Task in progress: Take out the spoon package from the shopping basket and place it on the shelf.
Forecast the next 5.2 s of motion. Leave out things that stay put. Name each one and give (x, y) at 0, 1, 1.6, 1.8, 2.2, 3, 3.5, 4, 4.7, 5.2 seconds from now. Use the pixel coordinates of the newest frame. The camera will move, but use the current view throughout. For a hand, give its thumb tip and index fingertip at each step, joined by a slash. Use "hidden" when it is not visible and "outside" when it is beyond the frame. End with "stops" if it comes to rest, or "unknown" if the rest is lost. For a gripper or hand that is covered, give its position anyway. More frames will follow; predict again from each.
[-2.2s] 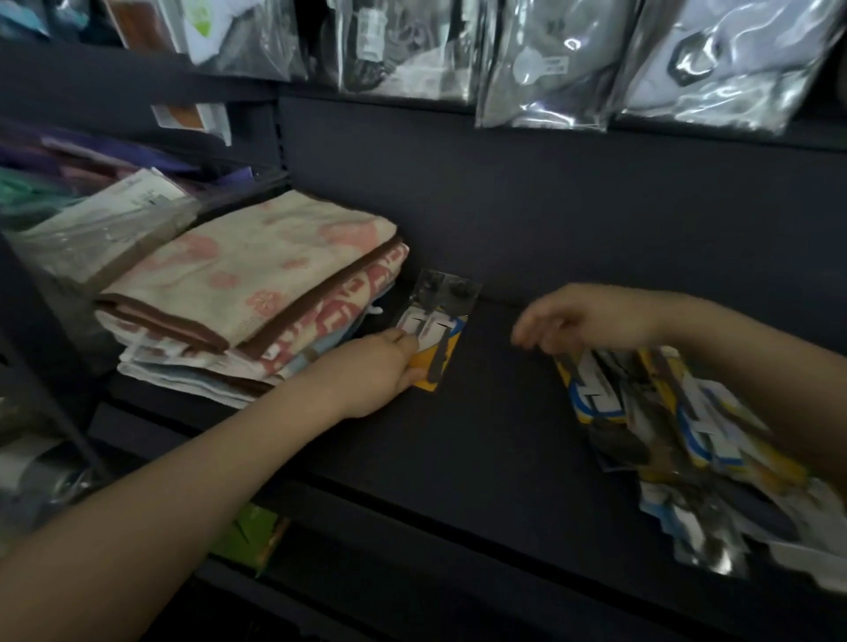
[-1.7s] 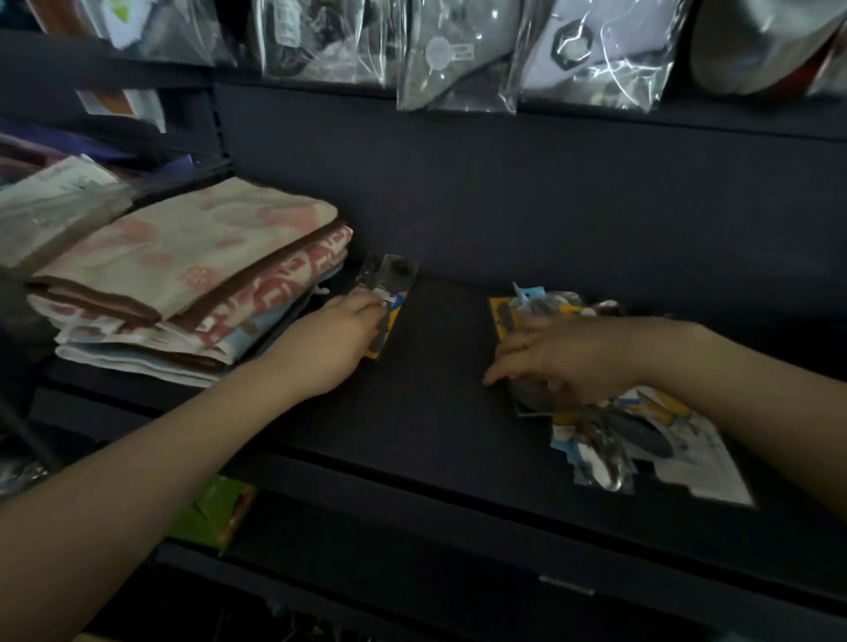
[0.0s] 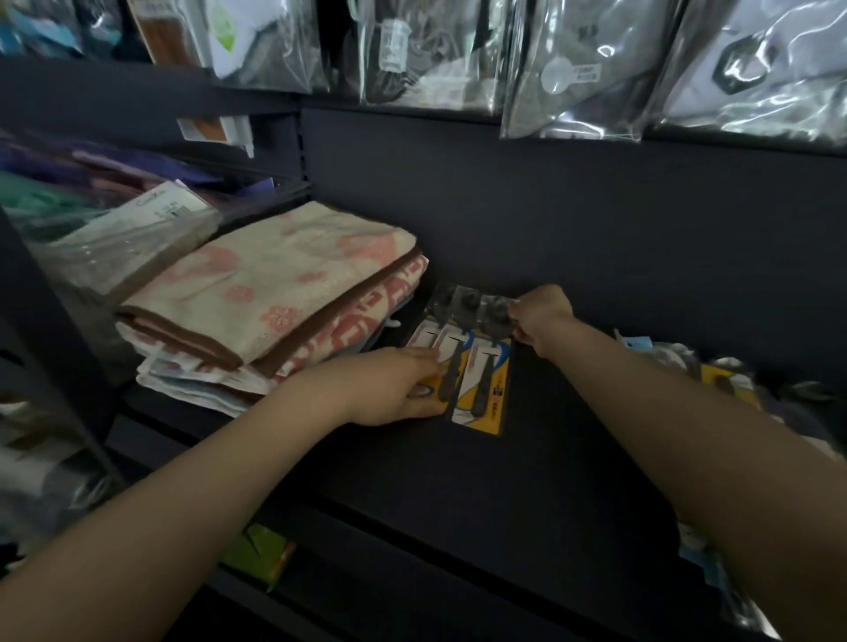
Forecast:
long spoon in blue-tab sleeve: hidden (701, 446) (758, 415) (759, 354) (568, 417) (399, 401) (377, 386) (369, 414) (421, 385) (421, 385)
yellow-card spoon package: hidden (763, 463) (763, 463) (763, 463) (751, 470) (563, 344) (498, 357) (501, 363) (512, 370) (522, 353)
left hand: (445, 404)/(456, 363) (628, 440)/(616, 422) (779, 471)/(762, 360) (718, 382)/(722, 312) (584, 346)/(602, 364) (433, 338)/(441, 361) (410, 339)/(403, 335) (411, 350)/(413, 350) (480, 419)/(500, 373) (597, 405)/(603, 371)
right hand: (515, 306)/(518, 301) (804, 544)/(666, 510) (749, 369)/(715, 353) (754, 310)/(734, 318) (732, 513)/(669, 490) (547, 257)/(547, 264) (527, 316)/(527, 313) (532, 320)/(530, 318) (543, 315)/(546, 322) (649, 385)/(653, 343)

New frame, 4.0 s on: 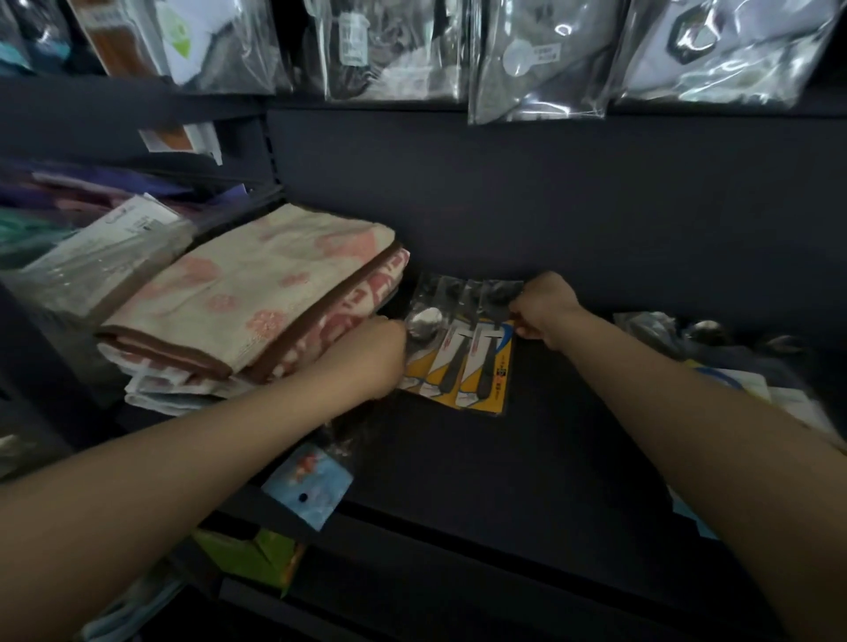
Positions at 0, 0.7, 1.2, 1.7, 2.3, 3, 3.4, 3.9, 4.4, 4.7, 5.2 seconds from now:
long spoon in blue-tab sleeve: (364, 410) (417, 388) stops
yellow-card spoon package: (490, 348) (501, 354) (507, 342) stops
yellow-card spoon package: hidden hidden (707, 403) (678, 357) (524, 357) (524, 347) (521, 354) (528, 347) stops
yellow-card spoon package: hidden hidden hidden (762, 444) (733, 419) (565, 361) (554, 365) (554, 362) (581, 352) stops
yellow-card spoon package: hidden hidden (692, 444) (692, 444) (692, 444) (692, 444) (692, 444) (692, 444) (692, 444) (699, 420) (827, 383)
left hand: (400, 345)/(402, 344) (474, 404)/(489, 358) (583, 379)/(587, 346) (670, 323)/(655, 312) (535, 343)/(509, 337) (525, 422)/(535, 353) (526, 428)/(539, 361) (534, 431)/(547, 367) (557, 430)/(556, 361) (650, 416)/(642, 364) (749, 397)/(721, 337)
right hand: (516, 303)/(514, 302) (526, 298)/(529, 304) (633, 356)/(633, 315) (688, 223)/(704, 231) (659, 324)/(652, 316) (587, 288)/(579, 288) (554, 299)/(554, 296) (563, 296)/(562, 298) (621, 296)/(616, 278) (660, 358)/(661, 326) (747, 266)/(769, 271)

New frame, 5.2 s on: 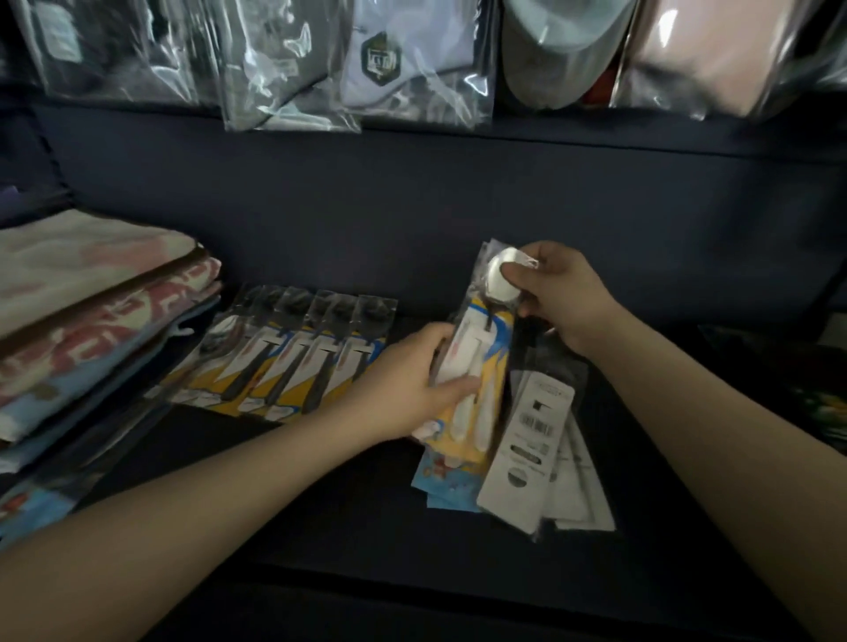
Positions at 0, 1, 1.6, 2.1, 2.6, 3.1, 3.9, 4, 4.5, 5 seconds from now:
yellow-card spoon package: (476, 357) (403, 367) (489, 474) (475, 480) (388, 385) (377, 370) (385, 366) stops
yellow-card spoon package: hidden hidden (428, 373) (515, 392) (504, 414) (504, 414) (481, 385) (473, 380) (447, 394) (407, 357)
yellow-card spoon package: hidden (468, 404) (468, 404) (468, 404) (468, 404) (468, 404) (468, 404) (468, 404) (429, 377) (388, 349)
left hand: (484, 378)/(474, 327) (392, 355)/(392, 337) (415, 334)/(429, 341) (420, 390)/(402, 343) (382, 282)/(382, 268) (350, 428)/(368, 358) (365, 429)/(387, 364) (366, 430)/(385, 368) (412, 396)/(418, 344) (400, 328)/(411, 339)
right hand: (501, 264)/(511, 268) (431, 281)/(443, 287) (446, 317)/(435, 311) (500, 321)/(489, 312) (413, 284)/(416, 295) (418, 310)/(415, 318) (470, 305)/(474, 300) (466, 287)/(464, 282) (444, 330)/(462, 336) (436, 265)/(432, 268)

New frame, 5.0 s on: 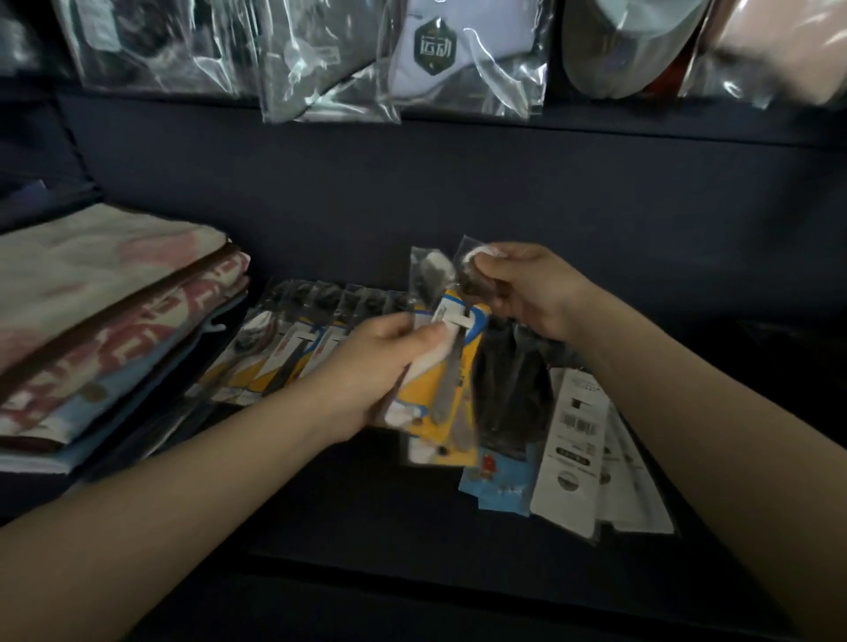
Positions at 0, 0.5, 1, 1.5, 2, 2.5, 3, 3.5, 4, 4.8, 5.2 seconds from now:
yellow-card spoon package: (457, 357) (435, 367) (442, 361) stops
yellow-card spoon package: (426, 347) (340, 377) (416, 366) (452, 363) (502, 384) (543, 440) stops
long spoon in blue-tab sleeve: (495, 410) (495, 410) (495, 410) (495, 410) (515, 371) (515, 371) (375, 427) (221, 461) (201, 456) (213, 449) (222, 445)
long spoon in blue-tab sleeve: (521, 421) (521, 421) (521, 421) hidden hidden hidden (496, 398) (396, 404) (267, 442) (225, 459) (225, 459)
left hand: (445, 327)/(457, 338) (346, 350)/(365, 352) (423, 343)/(428, 344) (461, 349)/(468, 339) (518, 360)/(525, 348) (514, 316)/(511, 302) (370, 368)/(380, 387) (256, 382)/(264, 396) (232, 410)/(247, 363) (224, 456)/(231, 371) (203, 461)/(236, 393)
right hand: (473, 260)/(472, 264) (454, 302)/(463, 308) (476, 293)/(475, 274) (512, 356)/(543, 319) (553, 279)/(555, 263) (545, 239)/(544, 244) (478, 329)/(498, 322) (414, 251)/(405, 261) (352, 315)/(343, 324) (274, 308)/(266, 311) (282, 311)/(291, 306)

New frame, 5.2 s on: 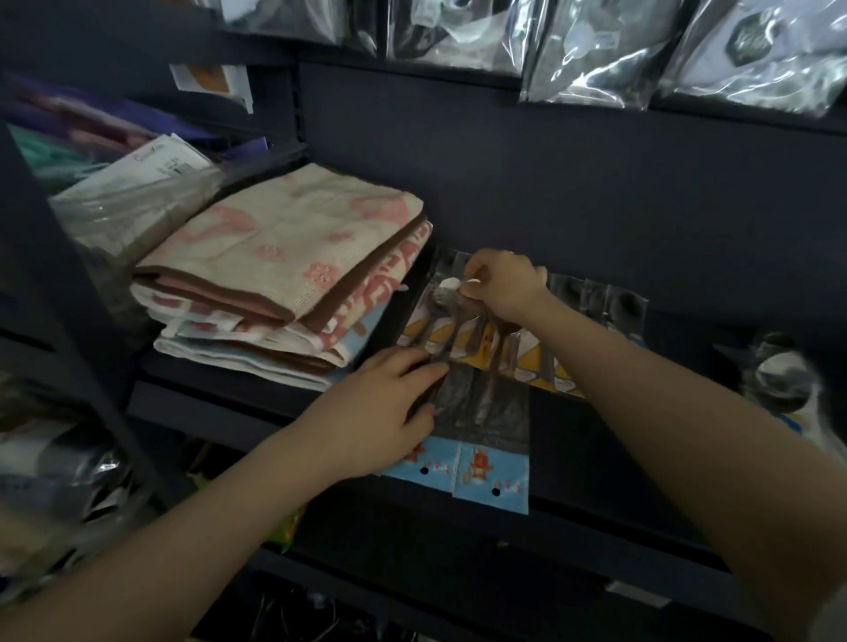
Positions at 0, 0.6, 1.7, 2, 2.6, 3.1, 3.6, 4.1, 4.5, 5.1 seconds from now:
yellow-card spoon package: (787, 410) (787, 410) (787, 410) (787, 410) (787, 410) (724, 421) (684, 371) (679, 381) (689, 371) (693, 367)
long spoon in blue-tab sleeve: (443, 390) (445, 385) (456, 379) stops
long spoon in blue-tab sleeve: (498, 400) (519, 397) (512, 398) (508, 392) stops
yellow-card spoon package: (842, 454) (842, 454) (842, 454) (842, 454) (842, 454) (842, 454) (842, 454) (842, 454) (837, 457) outside
left hand: (448, 401)/(454, 347) (445, 396)/(462, 347) (505, 434)/(513, 354) (495, 457)/(511, 367) (537, 418)/(543, 362) (748, 399)/(725, 357) (680, 362)/(649, 328) (708, 458)/(681, 384) (720, 432)/(696, 374) (724, 423)/(698, 340)
right hand: (463, 279)/(465, 276) (513, 281)/(507, 282) (519, 286)/(522, 294) (541, 387)/(500, 373) (631, 363)/(603, 339) (753, 339)/(786, 353) (746, 356)/(739, 348) (702, 372)/(672, 364) (818, 458)/(710, 416) (830, 324)/(803, 306)

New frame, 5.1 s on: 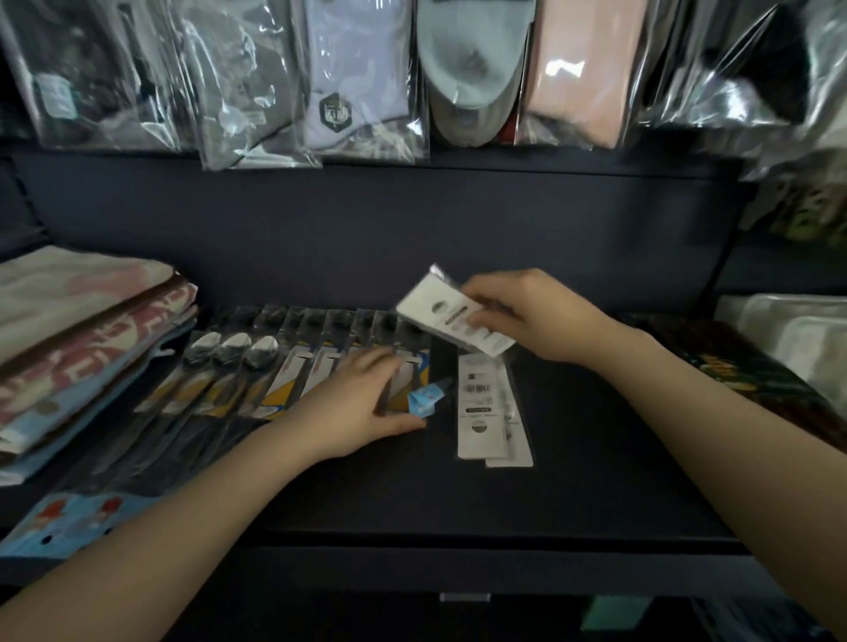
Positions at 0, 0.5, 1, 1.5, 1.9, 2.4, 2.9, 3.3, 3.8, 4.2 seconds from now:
yellow-card spoon package: (413, 368) (413, 368) (413, 368) (413, 368) (413, 368) (413, 368) (425, 371) (417, 382) (424, 392) (424, 392)
yellow-card spoon package: (470, 324) (389, 269) (363, 350) (438, 379) (431, 369) (454, 336) (450, 371) (459, 360) (385, 371) (285, 424)
left hand: (425, 414)/(413, 346) (348, 311)/(366, 303) (366, 357)/(375, 360) (441, 379)/(449, 377) (420, 407)/(420, 365) (433, 353)/(418, 326) (423, 356)/(438, 354) (421, 351)/(406, 336) (383, 340)/(384, 334) (310, 390)/(312, 364)
right hand: (466, 315)/(454, 304) (397, 263)/(390, 250) (445, 367)/(423, 358) (445, 322)/(447, 340) (442, 330)/(445, 329) (457, 288)/(461, 288) (449, 314)/(447, 307) (481, 311)/(482, 310) (419, 304)/(421, 300) (357, 346)/(347, 332)

